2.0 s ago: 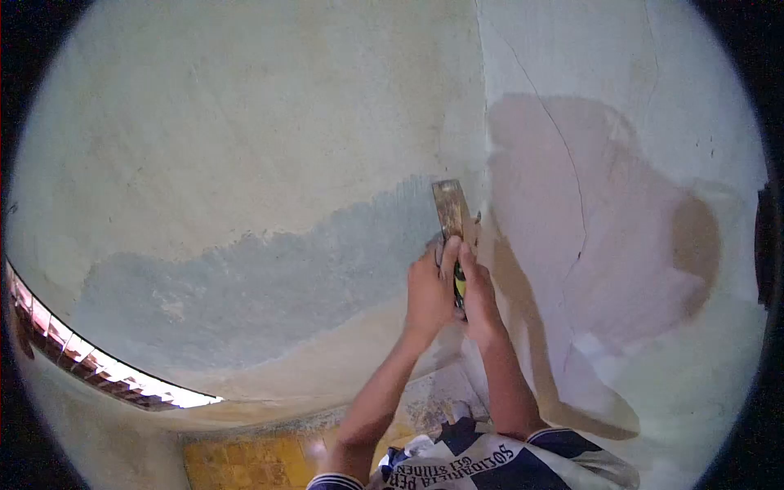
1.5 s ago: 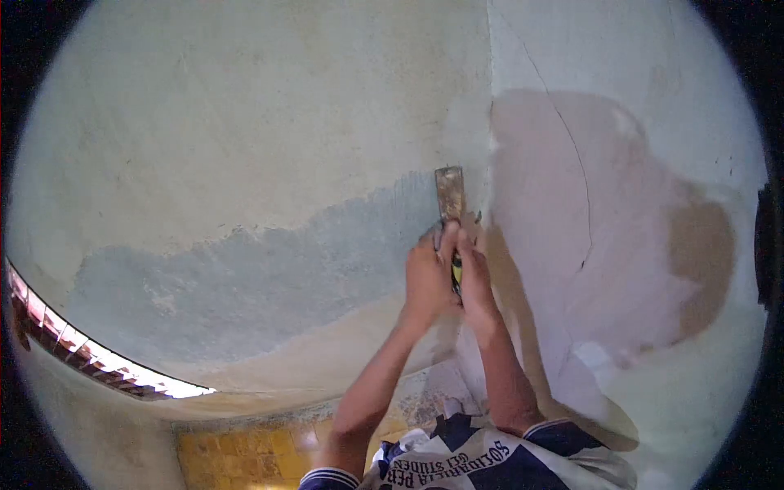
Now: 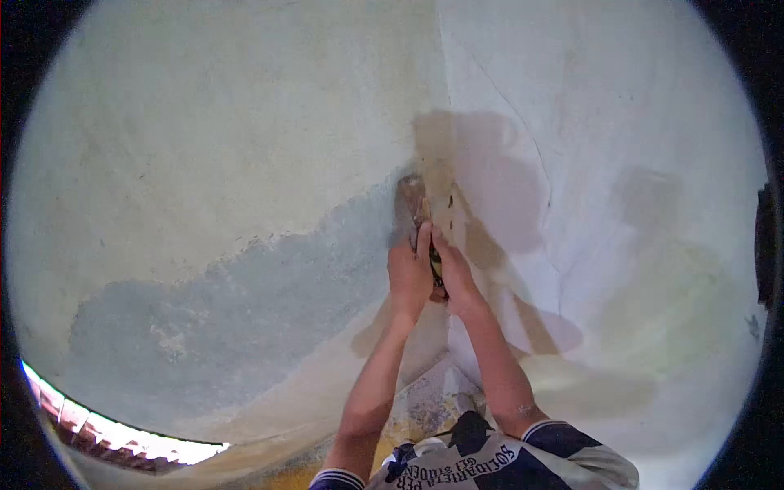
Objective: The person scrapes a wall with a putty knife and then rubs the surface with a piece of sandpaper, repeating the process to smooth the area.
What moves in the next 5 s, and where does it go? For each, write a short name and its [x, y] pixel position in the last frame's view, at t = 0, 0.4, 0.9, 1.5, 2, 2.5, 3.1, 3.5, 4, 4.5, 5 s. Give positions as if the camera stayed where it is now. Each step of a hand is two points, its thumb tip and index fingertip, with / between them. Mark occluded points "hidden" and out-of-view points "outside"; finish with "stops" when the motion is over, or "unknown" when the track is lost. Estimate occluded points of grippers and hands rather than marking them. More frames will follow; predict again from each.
putty knife with black and yellow handle: [424, 235] [449, 393] [459, 306] [437, 279] [445, 263] [455, 256] [455, 250] [458, 260] [534, 294] [449, 248] [448, 226]
rolled piece of gray sandpaper: [414, 241] [392, 401] [395, 386] [434, 294] [438, 280] [445, 274] [439, 271] [442, 286] [511, 343] [430, 269] [434, 242]
left hand: [427, 231]/[421, 236] [405, 396]/[405, 402] [391, 371]/[402, 373] [451, 283]/[449, 281] [451, 265]/[451, 264] [461, 258]/[461, 257] [463, 250]/[468, 256] [469, 257]/[475, 270] [558, 308]/[559, 310] [451, 238]/[464, 248] [451, 226]/[454, 253]
right hand: [439, 227]/[423, 253] [444, 404]/[442, 404] [455, 326]/[473, 302] [466, 307]/[457, 293] [466, 291]/[449, 297] [464, 273]/[450, 270] [460, 273]/[451, 265] [467, 287]/[458, 274] [539, 361]/[522, 319] [459, 270]/[448, 266] [455, 253]/[443, 250]

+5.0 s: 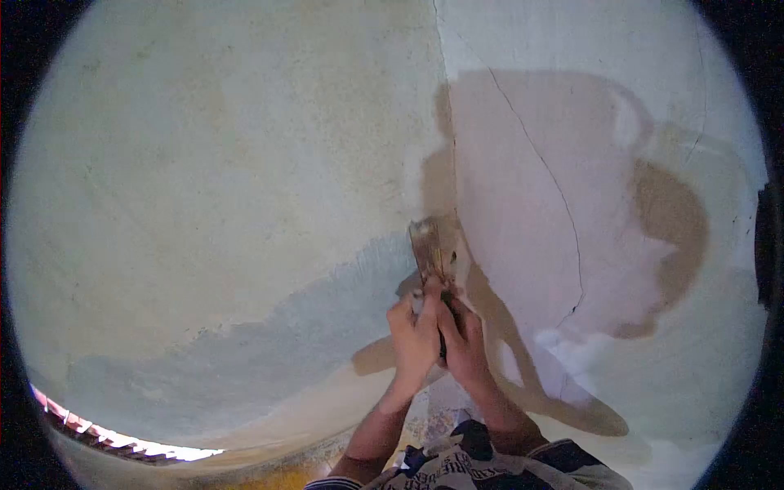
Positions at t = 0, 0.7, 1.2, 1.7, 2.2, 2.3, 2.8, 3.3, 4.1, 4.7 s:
putty knife with black and yellow handle: [434, 282] [439, 287] [440, 289] [441, 289] [441, 279] [441, 275] [440, 279] [441, 266] [443, 255] [445, 275]
rolled piece of gray sandpaper: [416, 301] [422, 305] [428, 307] [429, 308] [424, 294] [427, 293] [426, 296] [426, 287] [428, 272] [429, 285]
left hand: [435, 287]/[438, 310] [439, 290]/[442, 307] [441, 288]/[455, 294] [444, 287]/[455, 302] [438, 277]/[448, 287] [439, 277]/[450, 287] [442, 272]/[447, 280] [440, 270]/[448, 280] [441, 254]/[447, 276] [441, 264]/[446, 274]
right hand: [439, 311]/[430, 301] [446, 313]/[439, 304] [449, 312]/[442, 308] [449, 315]/[446, 303] [448, 300]/[442, 291] [449, 299]/[443, 290] [449, 296]/[443, 286] [449, 292]/[444, 286] [451, 279]/[447, 267] [450, 287]/[442, 283]

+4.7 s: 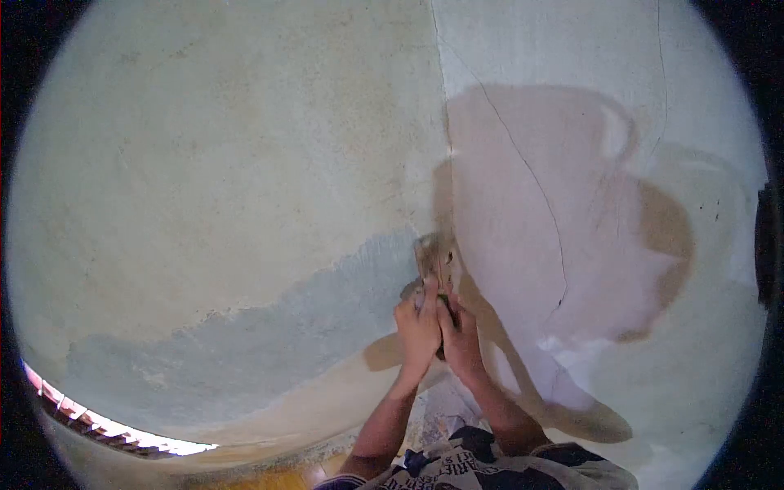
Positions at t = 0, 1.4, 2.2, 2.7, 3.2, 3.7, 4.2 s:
putty knife with black and yellow handle: [435, 289] [441, 278] [431, 260] [425, 399] [437, 375] [418, 321] [435, 370]
rolled piece of gray sandpaper: [419, 298] [426, 293] [414, 275] [383, 406] [338, 461] [331, 464] [369, 430]
left hand: [431, 279]/[436, 288] [440, 269]/[451, 282] [433, 262]/[439, 271] [395, 404]/[402, 402] [350, 460]/[354, 457] [345, 457]/[346, 453] [388, 421]/[391, 416]
right hand: [439, 301]/[433, 296] [451, 293]/[446, 287] [440, 285]/[434, 280] [425, 412]/[427, 420] [435, 395]/[449, 368] [417, 343]/[429, 311] [433, 387]/[433, 375]

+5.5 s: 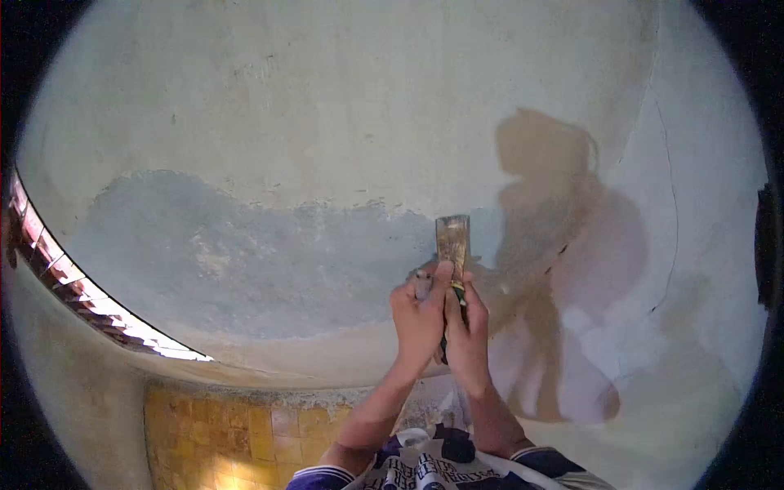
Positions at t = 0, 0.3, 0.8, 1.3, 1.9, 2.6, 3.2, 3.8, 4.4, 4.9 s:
putty knife with black and yellow handle: [453, 279] [455, 280] [454, 291] [458, 285] [463, 281] [469, 278] [459, 277] [455, 278] [441, 292] [499, 312]
rolled piece of gray sandpaper: [421, 285] [424, 281] [423, 294] [430, 290] [435, 283] [441, 279] [431, 278] [425, 279] [411, 294] [485, 308]
left hand: [446, 265]/[454, 282] [445, 266]/[452, 284] [446, 272]/[452, 296] [450, 272]/[456, 286] [458, 265]/[462, 281] [463, 259]/[462, 282] [456, 259]/[458, 283] [445, 260]/[444, 286] [436, 271]/[440, 299] [500, 301]/[492, 317]
right hand: [449, 293]/[444, 280] [451, 293]/[450, 278] [453, 295]/[452, 278] [456, 296]/[450, 281] [462, 289]/[453, 279] [469, 289]/[458, 278] [457, 289]/[448, 283] [453, 286]/[443, 280] [434, 296]/[432, 287] [500, 318]/[490, 307]

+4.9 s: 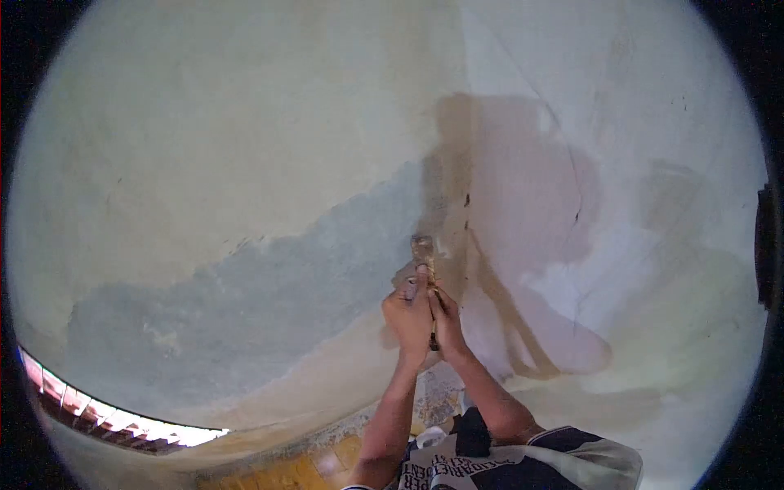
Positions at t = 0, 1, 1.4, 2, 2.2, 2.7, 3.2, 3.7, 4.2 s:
putty knife with black and yellow handle: [428, 285] [473, 260] [472, 243] [473, 247] [474, 241] [471, 246] [468, 229] [468, 236] [471, 217]
rolled piece of gray sandpaper: [410, 288] [454, 268] [456, 251] [456, 254] [460, 246] [452, 253] [450, 233] [451, 241] [453, 217]
left hand: [421, 275]/[423, 293] [463, 244]/[470, 259] [463, 231]/[467, 250] [463, 230]/[460, 236] [467, 226]/[470, 235] [463, 225]/[465, 248] [460, 213]/[462, 240] [460, 218]/[462, 239] [463, 200]/[463, 225]
right hand: [430, 290]/[420, 284] [472, 269]/[468, 262] [474, 252]/[461, 256] [475, 248]/[459, 252] [478, 246]/[462, 250] [474, 241]/[459, 245] [473, 233]/[457, 238] [474, 237]/[458, 243] [478, 224]/[460, 228]

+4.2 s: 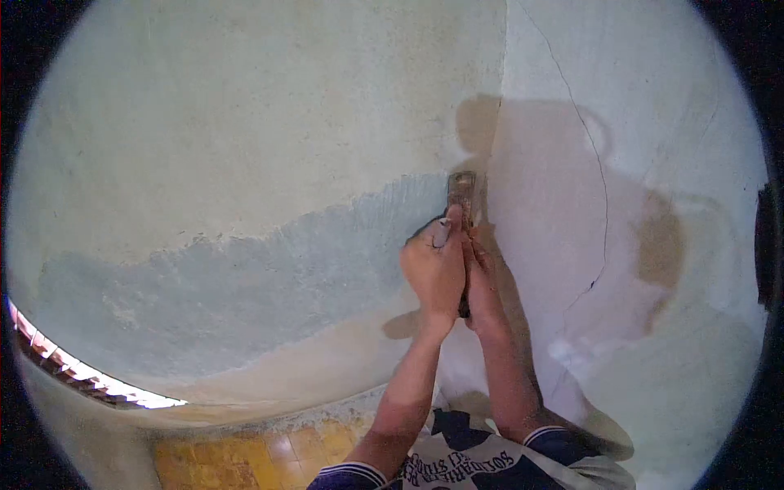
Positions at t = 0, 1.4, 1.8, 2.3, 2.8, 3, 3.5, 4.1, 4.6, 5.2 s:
putty knife with black and yellow handle: [462, 235] [430, 409] [382, 400] [364, 424] [418, 330] [437, 287] [442, 269] [440, 276] [440, 269] [439, 266]
rolled piece of gray sandpaper: [441, 233] hidden [332, 397] [339, 419] [390, 333] [405, 298] [412, 288] [412, 294] [413, 284] [412, 278]
left hand: [456, 215]/[452, 243] [330, 423]/[333, 426] [349, 403]/[354, 405] [356, 422]/[354, 420] [413, 328]/[412, 322] [433, 286]/[430, 284] [433, 268]/[430, 277] [432, 274]/[429, 284] [434, 267]/[433, 276] [431, 258]/[430, 267]
right hand: [469, 244]/[449, 245] [419, 420]/[427, 419] [372, 417]/[383, 412] [358, 447]/[370, 436] [403, 360]/[431, 320] [424, 319]/[447, 277] [437, 300]/[451, 251] [434, 307]/[448, 260] [436, 304]/[449, 256] [430, 296]/[444, 245]

